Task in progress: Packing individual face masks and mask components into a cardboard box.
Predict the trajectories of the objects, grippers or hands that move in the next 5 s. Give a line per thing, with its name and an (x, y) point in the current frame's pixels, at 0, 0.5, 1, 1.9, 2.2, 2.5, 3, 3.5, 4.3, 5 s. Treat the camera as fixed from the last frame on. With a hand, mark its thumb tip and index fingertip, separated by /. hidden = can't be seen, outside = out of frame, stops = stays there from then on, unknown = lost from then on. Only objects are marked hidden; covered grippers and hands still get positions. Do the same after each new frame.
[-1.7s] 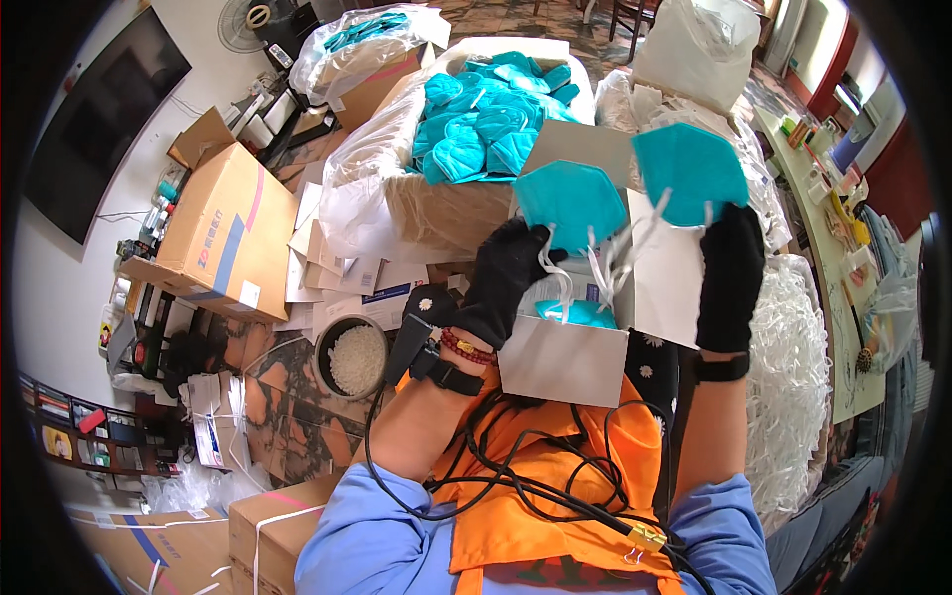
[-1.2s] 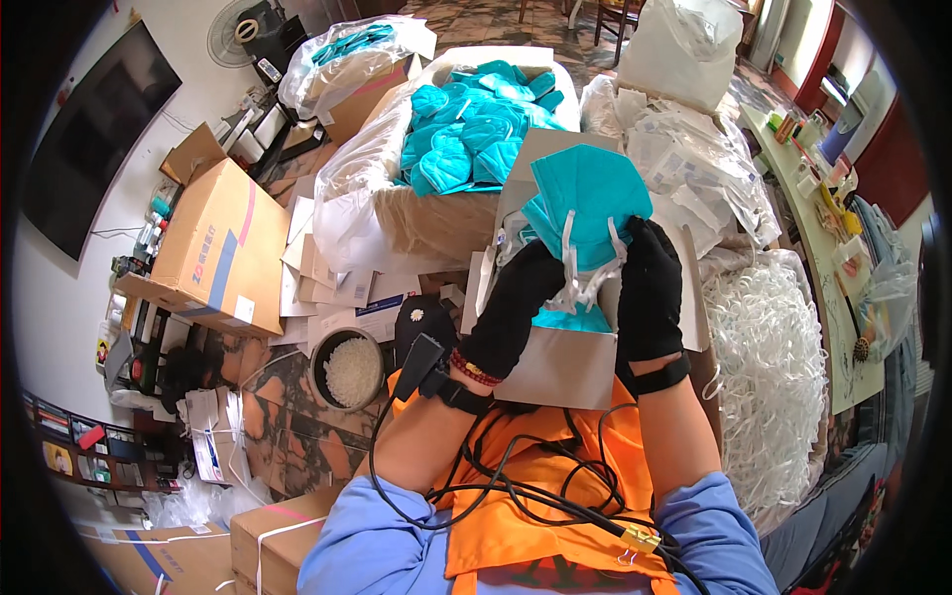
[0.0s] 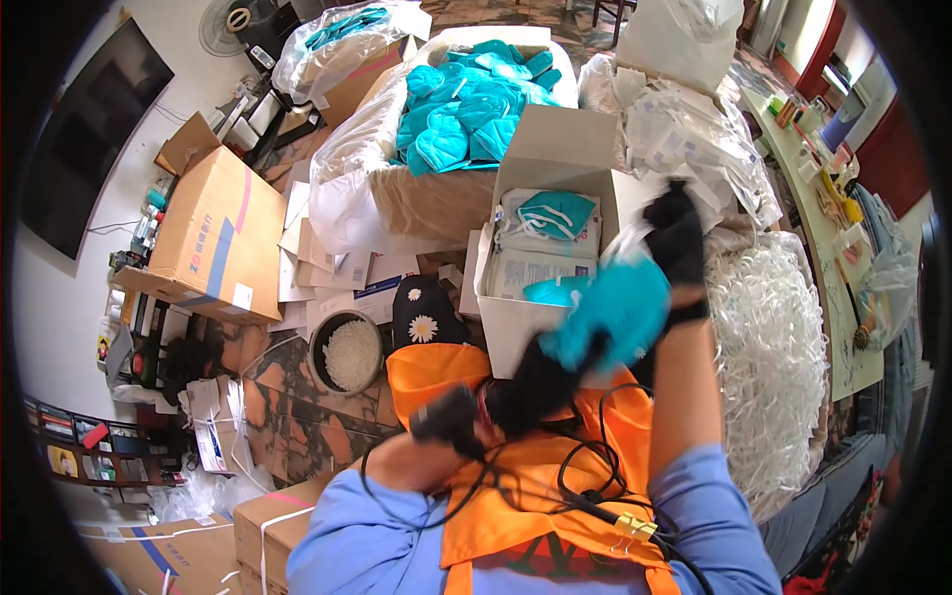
stack of teal face masks: (613, 312) (613, 236) (556, 220) (540, 265) (528, 225) (534, 241) (555, 290) (509, 111) hidden hidden
bunch of white elastic straps: (629, 242) (568, 390) (569, 316) (599, 280) (575, 308) (580, 320) (609, 293) (653, 295) (635, 285) (643, 296)
left hand: (598, 333)/(601, 310) (552, 260)/(580, 302) (574, 249)/(574, 239) (563, 289)/(557, 288) (526, 244)/(533, 241) (544, 267)/(550, 262) (582, 339)/(580, 324) (501, 110)/(509, 124) (605, 306)/(620, 293) (617, 330)/(626, 333)
right hand: (650, 215)/(654, 201) (597, 266)/(572, 251) (603, 236)/(591, 223) (614, 234)/(597, 229) (578, 267)/(573, 280) (574, 284)/(570, 285) (634, 249)/(620, 237) (642, 282)/(631, 281) (672, 210)/(646, 208) (696, 207)/(663, 217)

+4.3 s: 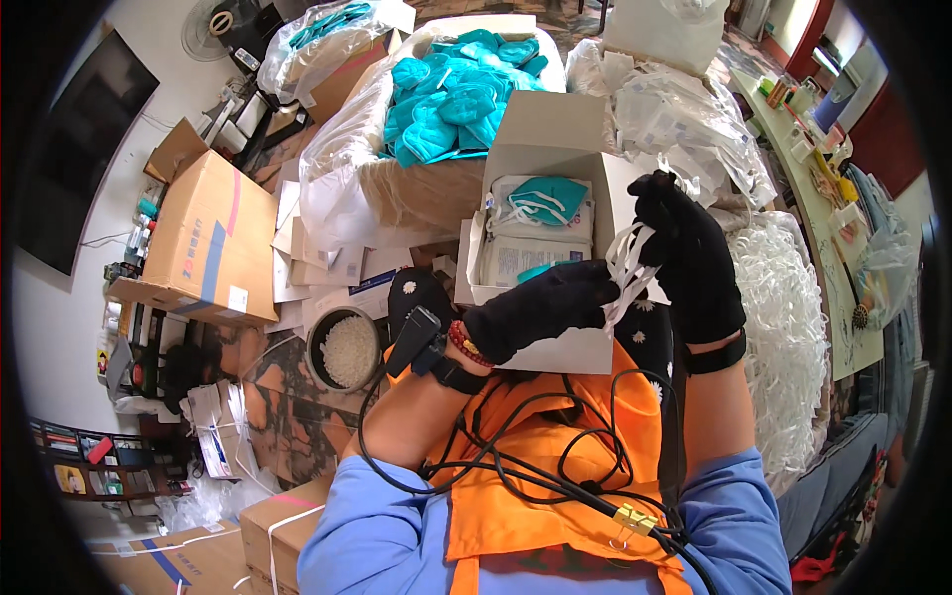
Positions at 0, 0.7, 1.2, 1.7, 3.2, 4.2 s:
bunch of white elastic straps: (631, 268) (639, 279) (639, 289) (512, 239) (610, 336) (610, 376)
left hand: (600, 291)/(615, 277) (614, 315)/(624, 318) (605, 330)/(615, 344) (490, 251)/(496, 237) (603, 336)/(610, 327) (583, 361)/(582, 359)
right hand: (665, 189)/(638, 189) (689, 186)/(656, 197) (690, 192)/(662, 201) (745, 204)/(731, 187) (582, 352)/(573, 305) (588, 372)/(572, 368)

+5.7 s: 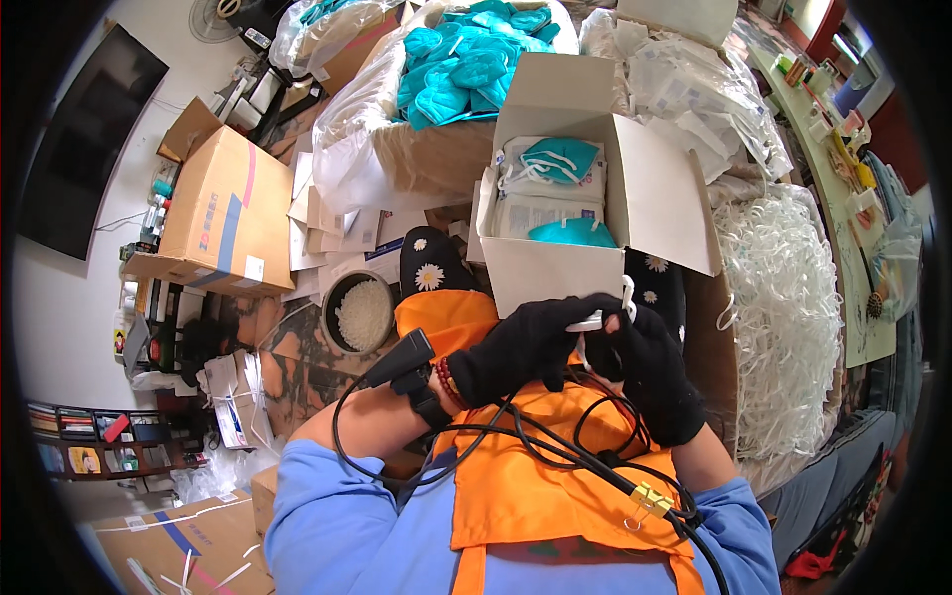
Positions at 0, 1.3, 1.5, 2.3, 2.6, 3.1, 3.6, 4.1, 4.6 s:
teal face mask: (559, 161) (559, 161) (559, 161) (559, 161) (559, 161) (556, 168) (571, 124) (601, 135) (590, 189)
teal face mask: (571, 234) (571, 234) (571, 234) (571, 234) (571, 234) (580, 247) (548, 178) (548, 162) (567, 222)
bunch of white elastic straps: (607, 315) (608, 370) (681, 397) hidden hidden hidden hidden hidden hidden
bunch of white elastic straps: hidden hidden hidden hidden hidden hidden (570, 165) (572, 163) (577, 191)
left hand: (590, 340)/(593, 339) (537, 344)/(547, 323) (475, 328)/(478, 309) (397, 204)/(396, 206) (561, 226)/(542, 216) (551, 259)/(545, 241) (537, 165)/(532, 130) (539, 163)/(546, 149) (579, 214)/(593, 185)
right hand: (610, 316)/(602, 331) (624, 345)/(618, 328) (753, 355)/(740, 319) (812, 240)/(820, 235) (600, 158)/(600, 153) (575, 148)/(576, 135) (620, 131)/(617, 118) (652, 147)/(650, 138) (587, 206)/(581, 178)

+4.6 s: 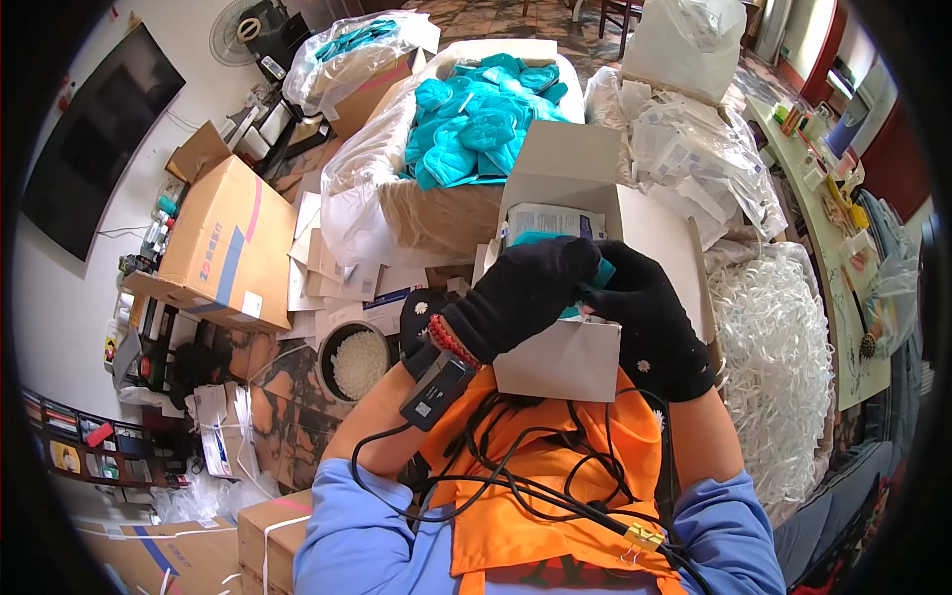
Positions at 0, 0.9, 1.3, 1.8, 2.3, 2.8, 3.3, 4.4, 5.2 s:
teal face mask: (592, 268) (572, 256) (565, 245) (558, 226) (513, 201) (571, 244) (610, 330) (550, 233) (582, 280)
teal face mask: (570, 305) (565, 263) (555, 253) (550, 235) (496, 209) (561, 247) (601, 335) (540, 237) (572, 285)
bunch of white elastic straps: (579, 267) (582, 310) (561, 305) (576, 294) (545, 273) (584, 342) (659, 270) (560, 344) (714, 223)
left hand: (580, 291)/(595, 264) (567, 268)/(570, 255) (541, 244)/(548, 246) (566, 262)/(564, 255) (507, 220)/(513, 208) (555, 275)/(556, 260) (593, 333)/(595, 310) (552, 261)/(547, 263) (587, 319)/(587, 308)
right hand: (589, 285)/(584, 256) (612, 224)/(600, 221) (588, 271)/(591, 242) (589, 264)/(600, 243) (598, 273)/(609, 243) (576, 282)/(574, 310) (660, 240)/(657, 224) (565, 296)/(568, 313) (717, 222)/(719, 204)

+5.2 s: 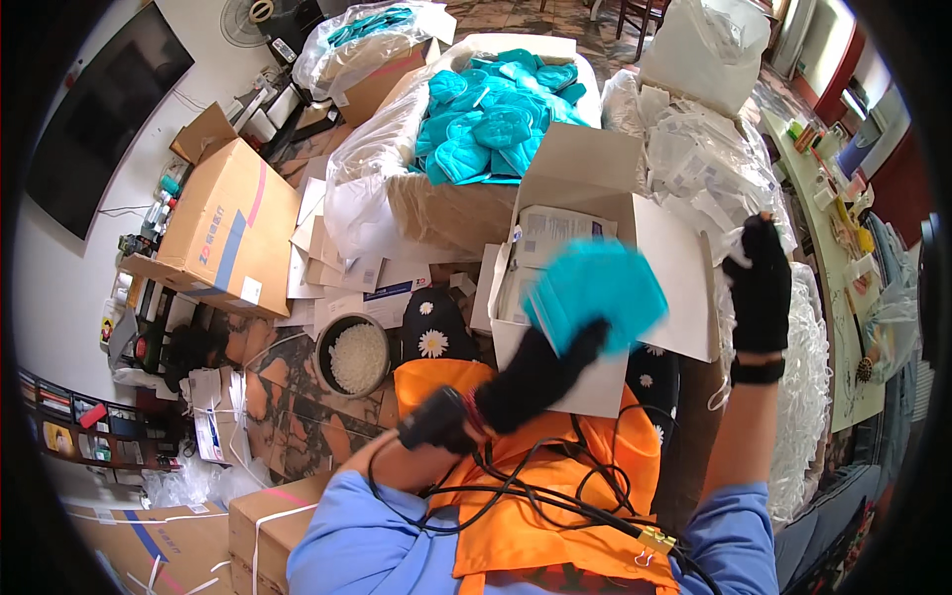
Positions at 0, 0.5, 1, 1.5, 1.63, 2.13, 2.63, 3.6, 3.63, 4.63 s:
bunch of white elastic straps: (732, 245) (613, 301) (643, 291) (651, 297) (653, 299) (613, 336) (604, 380) (604, 378) stops
left hand: (600, 335)/(600, 322) (572, 128)/(608, 161) (629, 309)/(636, 304) (623, 320)/(631, 332) (623, 325)/(628, 336) (585, 333)/(589, 313) (577, 350)/(578, 356) (599, 359)/(599, 363) (595, 353)/(595, 365) (603, 388)/(603, 375)
right hand: (735, 245)/(738, 227) (627, 257)/(610, 270) (694, 215)/(662, 204) (697, 237)/(680, 213) (700, 232)/(682, 210) (673, 278)/(696, 224) (582, 364)/(578, 384) (596, 373)/(587, 369) (596, 375)/(586, 372) (592, 400)/(583, 404)

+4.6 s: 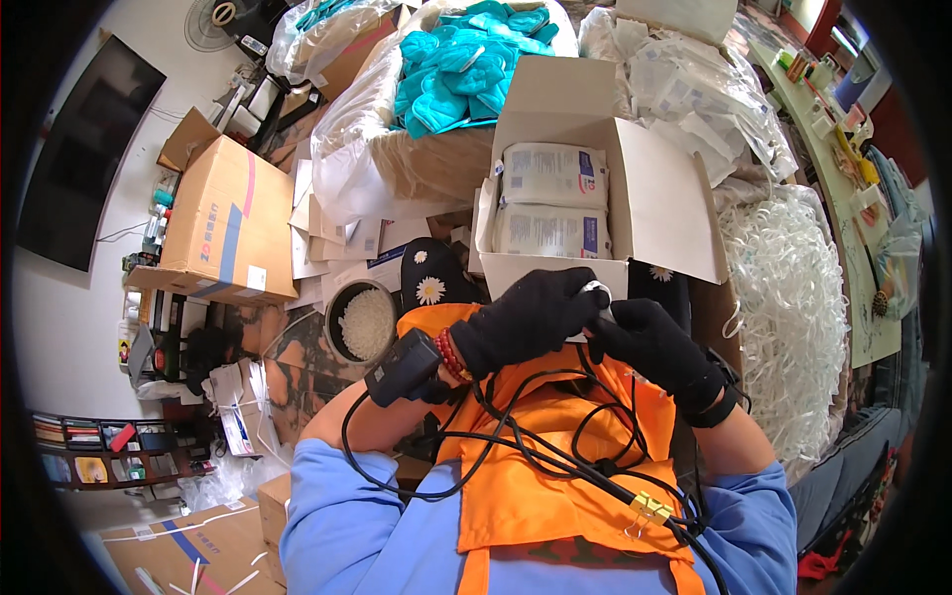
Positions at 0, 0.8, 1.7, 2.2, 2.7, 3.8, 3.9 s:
bunch of white elastic straps: (595, 302) (608, 323) (745, 402) (611, 315) (614, 314) hidden hidden
left hand: (602, 313)/(601, 300) (587, 346)/(608, 310) (404, 325)/(408, 331) (584, 287)/(598, 329) (598, 312)/(608, 319) (345, 332)/(339, 324) (347, 332)/(341, 327)
right hand: (592, 327)/(585, 335) (621, 315)/(600, 317) (780, 316)/(756, 325) (621, 273)/(608, 294) (620, 271)/(598, 274) (868, 295)/(872, 285) (876, 293)/(880, 284)

